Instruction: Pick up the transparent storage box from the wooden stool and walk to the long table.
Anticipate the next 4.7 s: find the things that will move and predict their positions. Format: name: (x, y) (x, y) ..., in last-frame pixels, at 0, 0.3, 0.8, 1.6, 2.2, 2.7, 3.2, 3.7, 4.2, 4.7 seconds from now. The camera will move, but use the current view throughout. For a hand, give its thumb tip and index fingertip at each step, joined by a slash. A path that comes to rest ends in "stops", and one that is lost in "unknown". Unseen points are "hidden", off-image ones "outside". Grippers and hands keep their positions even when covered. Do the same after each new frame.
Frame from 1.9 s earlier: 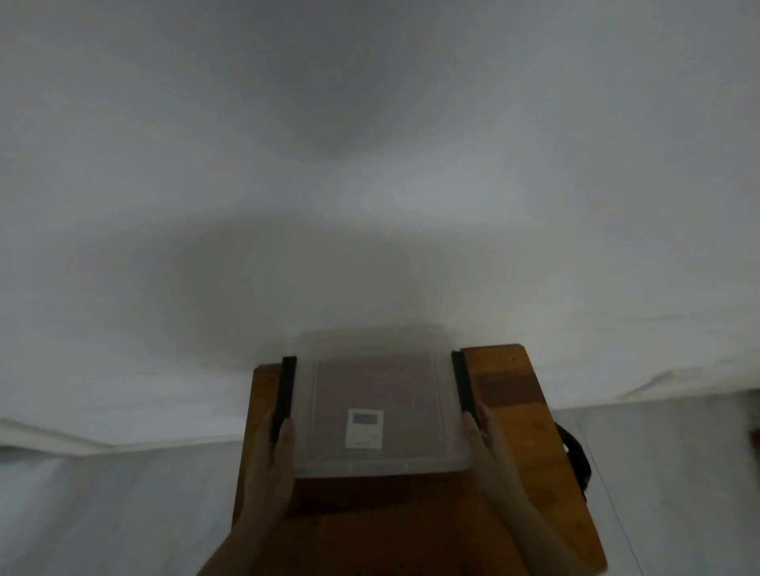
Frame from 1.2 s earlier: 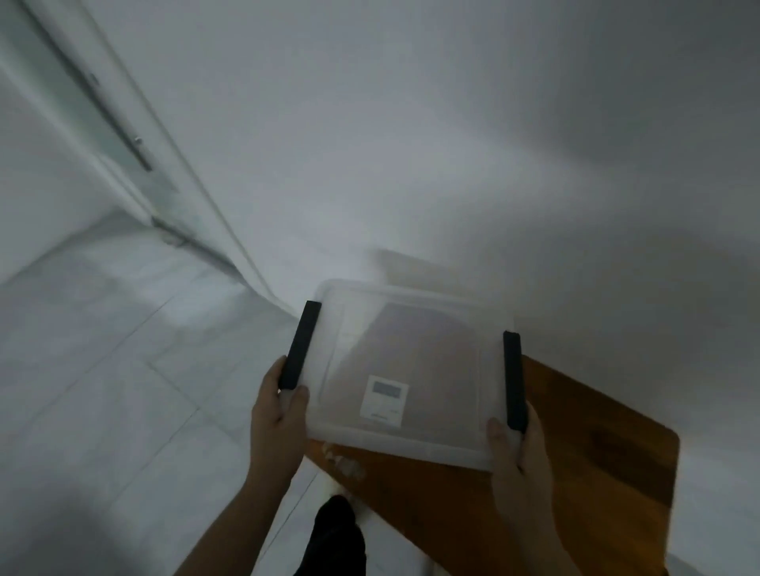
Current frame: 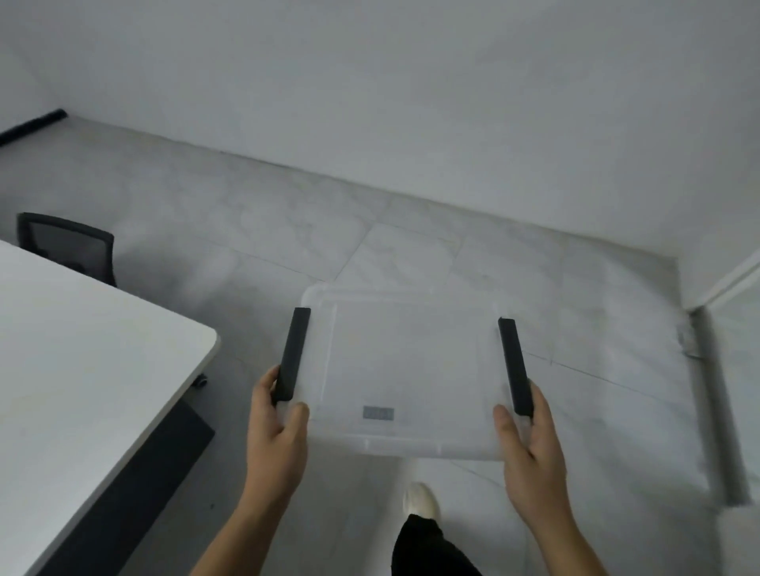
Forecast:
transparent storage box with black latches: (404, 375) (315, 231) (217, 131) (85, 66) (18, 45) outside outside outside outside outside
transparent plastic lid: (404, 371) (315, 231) (219, 135) (87, 71) (22, 50) outside outside outside outside outside
small white digital timer: (378, 422) (308, 272) (218, 161) (96, 87) (26, 64) outside outside outside outside outside
left hand: (301, 406)/(287, 363) (245, 246)/(220, 231) (173, 137)/(142, 128) (59, 68)/(29, 67) outside outside outside outside outside outside
right hand: (501, 408)/(519, 376) (380, 216)/(398, 199) (251, 112)/(268, 100) (113, 50)/(121, 43) (41, 33)/(52, 28) outside outside outside outside outside

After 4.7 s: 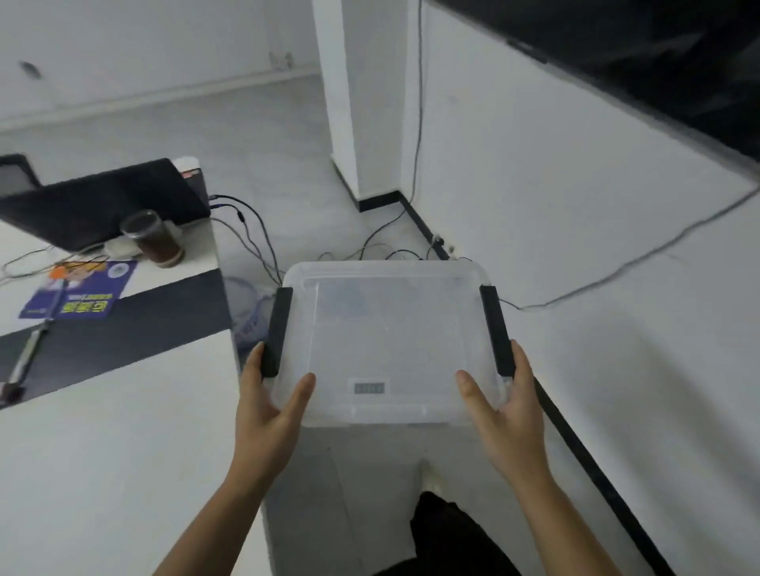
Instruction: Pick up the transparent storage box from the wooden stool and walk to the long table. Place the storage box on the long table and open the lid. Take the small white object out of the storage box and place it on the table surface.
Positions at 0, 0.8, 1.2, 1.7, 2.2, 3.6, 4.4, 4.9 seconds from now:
transparent storage box with black latches: (387, 344) (100, 287) (55, 329) (40, 334) (40, 343) stops
transparent plastic lid: (387, 338) (100, 290) (52, 334) (37, 339) (38, 347) (151, 306) (195, 340) (196, 332)
small white digital timer: (369, 394) (140, 318) (108, 345) (91, 349) (92, 354) (98, 358) stops
left hand: (312, 374)/(265, 339) (93, 333)/(37, 373) (87, 360)/(33, 410) (71, 363)/(11, 423) (3, 408)/(11, 432) (108, 348)/(94, 357) (154, 394)/(143, 419) (90, 371)/(76, 395)
right hand: (461, 377)/(508, 336) (146, 257)/(146, 229) (98, 292)/(85, 264) (83, 294)/(66, 270) (57, 281)/(63, 275) (171, 254)/(176, 249) (182, 284)/(177, 271) (78, 344)/(67, 350)

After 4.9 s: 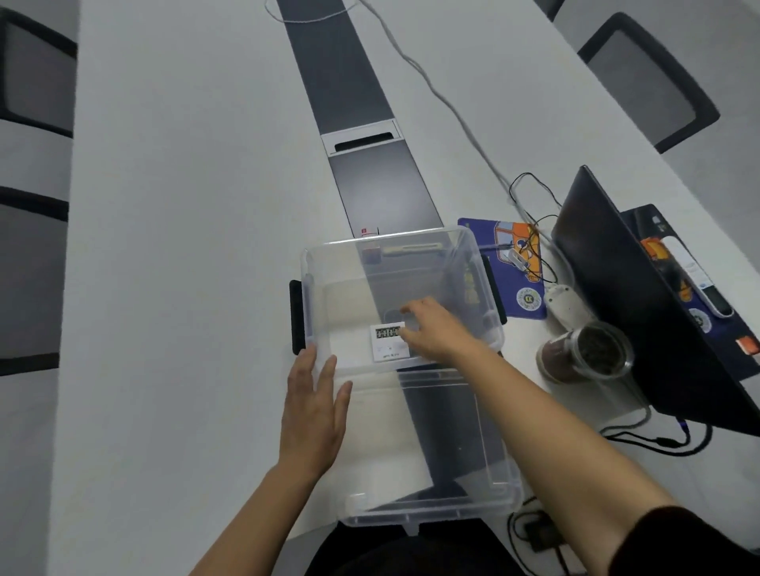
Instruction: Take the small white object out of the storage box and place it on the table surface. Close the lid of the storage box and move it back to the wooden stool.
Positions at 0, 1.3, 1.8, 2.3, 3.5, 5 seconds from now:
transparent plastic lid: (422, 444) (422, 444) (422, 444) (422, 444) (422, 444) (407, 457)
small white digital timer: (389, 341) (388, 377) (322, 399) (202, 422) (171, 447) (178, 448)
left hand: (345, 384)/(330, 361) (363, 376)/(364, 359) (295, 402)/(298, 385) (170, 423)/(178, 423) (157, 456)/(163, 438) (335, 465)/(323, 452)
right hand: (400, 329)/(402, 309) (421, 368)/(403, 343) (346, 387)/(332, 376) (208, 427)/(215, 401) (189, 453)/(191, 431) (494, 445)/(517, 457)

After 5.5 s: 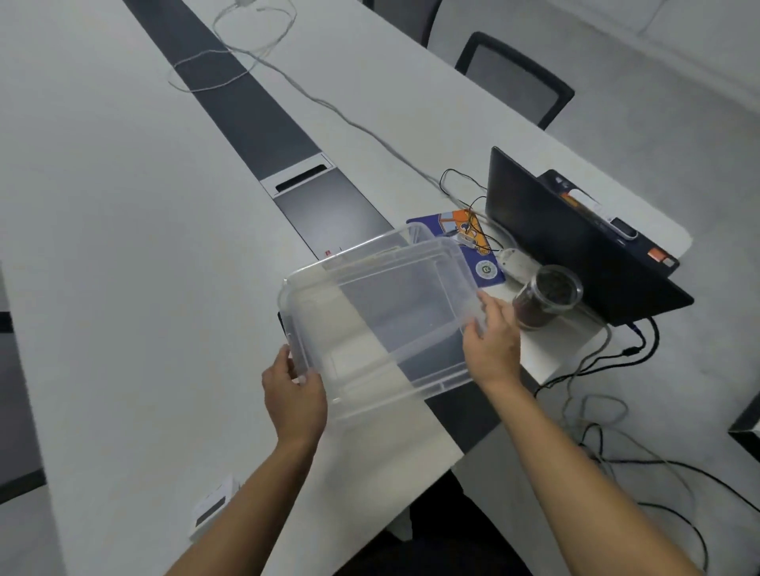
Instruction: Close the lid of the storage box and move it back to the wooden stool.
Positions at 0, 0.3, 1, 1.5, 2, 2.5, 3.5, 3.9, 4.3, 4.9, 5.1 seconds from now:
transparent storage box with black latches: (370, 303) (370, 303) (365, 351) (363, 351) (365, 349) (362, 349) outside hidden hidden outside outside
transparent plastic lid: (386, 327) (373, 297) (364, 348) (363, 348) (365, 347) (361, 346) outside hidden hidden outside outside
left hand: (310, 372)/(294, 344) (319, 346)/(307, 324) (285, 380)/(269, 364) (302, 368)/(266, 376) (324, 368)/(275, 372) (277, 385)/(259, 371) unknown
right hand: (474, 315)/(483, 290) (450, 282)/(447, 264) (444, 339)/(449, 328) (437, 338)/(463, 327) (427, 343)/(455, 335) (437, 341)/(460, 315) outside unknown

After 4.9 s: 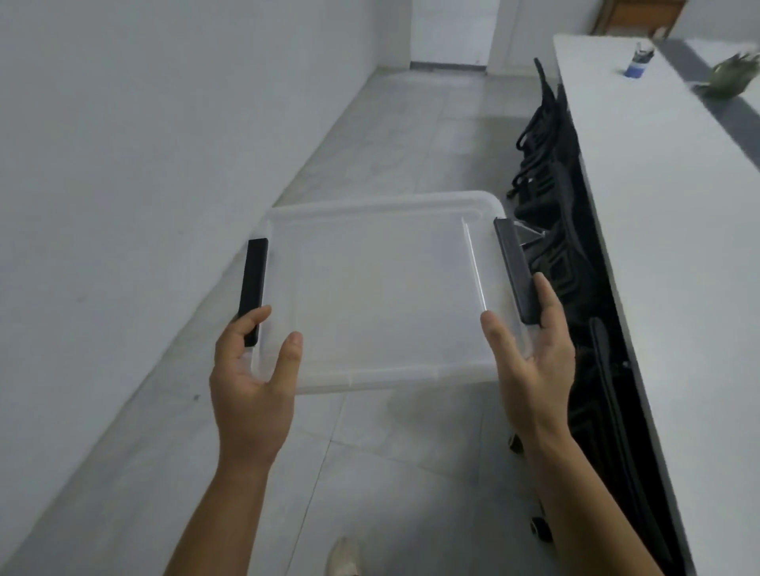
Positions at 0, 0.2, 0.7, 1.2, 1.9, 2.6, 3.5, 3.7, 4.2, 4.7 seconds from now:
transparent storage box with black latches: (386, 295) (433, 211) (495, 97) (488, 44) outside outside outside outside outside outside
transparent plastic lid: (386, 290) (434, 207) (496, 94) (488, 42) outside outside outside outside outside outside
left hand: (293, 333)/(271, 307) (354, 228)/(342, 207) (444, 105)/(437, 92) (455, 54)/(449, 45) outside outside outside outside outside outside
right hand: (491, 315)/(539, 272) (516, 241)/(568, 216) (548, 110)/(582, 105) (526, 45)/(548, 40) outside outside outside outside outside outside

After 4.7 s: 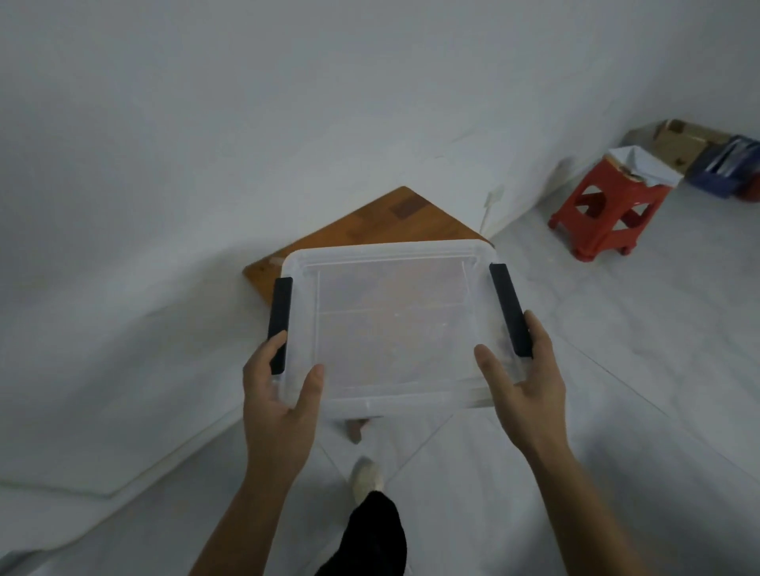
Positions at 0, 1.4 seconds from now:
transparent storage box with black latches: (394, 330) (356, 195)
transparent plastic lid: (394, 324) (354, 193)
left hand: (318, 365)/(285, 332) (368, 219)/(306, 220)
right hand: (481, 345)/(527, 308) (393, 204)/(396, 174)

